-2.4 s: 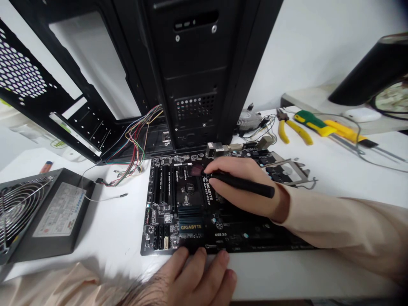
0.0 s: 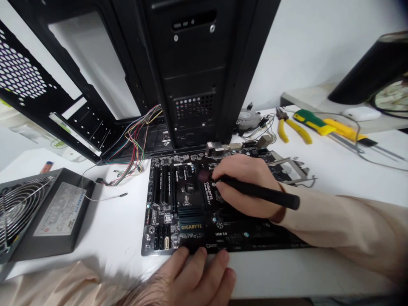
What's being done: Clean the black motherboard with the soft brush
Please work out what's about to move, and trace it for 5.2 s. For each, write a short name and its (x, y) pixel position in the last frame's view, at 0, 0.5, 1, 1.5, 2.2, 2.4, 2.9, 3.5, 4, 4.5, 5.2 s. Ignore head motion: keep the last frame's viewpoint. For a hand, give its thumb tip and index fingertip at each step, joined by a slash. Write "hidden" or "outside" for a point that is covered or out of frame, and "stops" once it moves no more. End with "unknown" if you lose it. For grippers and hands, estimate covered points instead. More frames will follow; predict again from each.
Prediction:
black-handled soft brush: (246, 189) (241, 179) (255, 185) (248, 179) (244, 209) (242, 214) (250, 208) (248, 204) (242, 204) (241, 202) (248, 198)
right hand: (218, 179)/(214, 184) (217, 176)/(211, 178) (220, 187)/(222, 195) (217, 182)/(220, 193) (222, 225)/(215, 225) (221, 228)/(220, 231) (235, 230)/(247, 232) (235, 225)/(245, 228) (228, 226)/(228, 227) (229, 225)/(230, 228) (236, 225)/(247, 224)

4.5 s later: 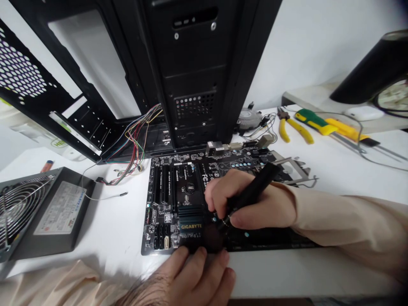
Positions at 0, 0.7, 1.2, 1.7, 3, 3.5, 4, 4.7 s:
black-handled soft brush: (242, 201) (249, 198) (249, 198) (246, 198) (251, 197) (248, 197) (243, 198) (243, 200)
right hand: (229, 225)/(230, 228) (236, 225)/(247, 224) (233, 222)/(243, 222) (226, 221)/(235, 225) (230, 220)/(245, 223) (228, 218)/(240, 221) (226, 217)/(237, 222) (234, 220)/(248, 224)

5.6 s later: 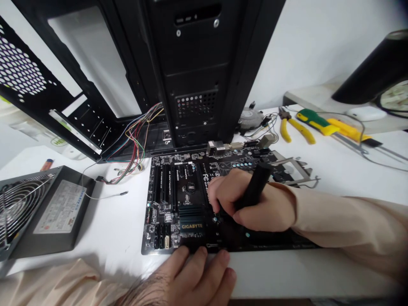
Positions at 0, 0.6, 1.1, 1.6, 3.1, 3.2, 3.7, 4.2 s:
black-handled soft brush: (247, 201) (251, 194) (235, 175) (202, 178) (195, 208) (200, 203) (196, 224) (184, 226)
left hand: (218, 286)/(230, 274) (218, 287)/(231, 274) (215, 287)/(232, 274) (220, 286)/(231, 272) (218, 296)/(231, 272) (219, 295)/(230, 271) (220, 292)/(229, 273) (222, 292)/(230, 273)
right hand: (235, 218)/(250, 222) (235, 216)/(248, 217) (208, 183)/(216, 182) (197, 186)/(188, 176) (190, 211)/(183, 210) (193, 205)/(188, 206) (191, 233)/(176, 228) (188, 240)/(173, 228)

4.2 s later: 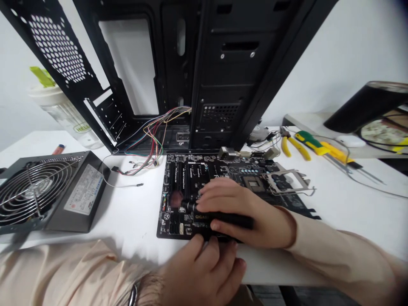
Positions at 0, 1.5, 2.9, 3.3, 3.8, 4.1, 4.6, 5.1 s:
black-handled soft brush: (210, 212) (245, 165) (247, 172) (272, 179) (238, 170) (238, 169) (245, 176) (276, 154)
right hand: (214, 224)/(200, 213) (241, 167)/(232, 161) (245, 174)/(238, 171) (255, 180)/(253, 184) (235, 175)/(225, 169) (232, 171)/(225, 169) (237, 176)/(233, 184) (268, 146)/(258, 153)

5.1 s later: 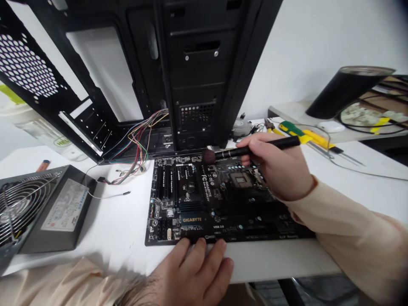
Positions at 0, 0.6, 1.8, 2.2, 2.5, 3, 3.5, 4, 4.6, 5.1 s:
black-handled soft brush: (251, 150) (238, 159) (244, 158) (258, 151) (240, 158) (243, 159) (252, 157) (241, 159) stops
right hand: (243, 143)/(235, 151) (230, 157)/(229, 165) (239, 154)/(234, 162) (251, 146)/(243, 154) (236, 155)/(231, 162) (240, 159)/(234, 166) (248, 154)/(245, 161) (237, 156)/(233, 163) (239, 158)/(234, 166) (242, 159)/(239, 168)

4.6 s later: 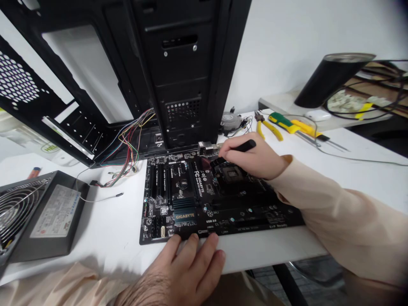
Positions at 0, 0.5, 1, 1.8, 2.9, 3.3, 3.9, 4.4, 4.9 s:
right hand: (226, 153)/(222, 161) (229, 153)/(227, 162) (226, 148)/(222, 154) (227, 154)/(224, 163) (227, 156)/(228, 163) (229, 155)/(231, 164) (230, 152)/(229, 159) (228, 154)/(227, 163) (227, 156)/(229, 164)

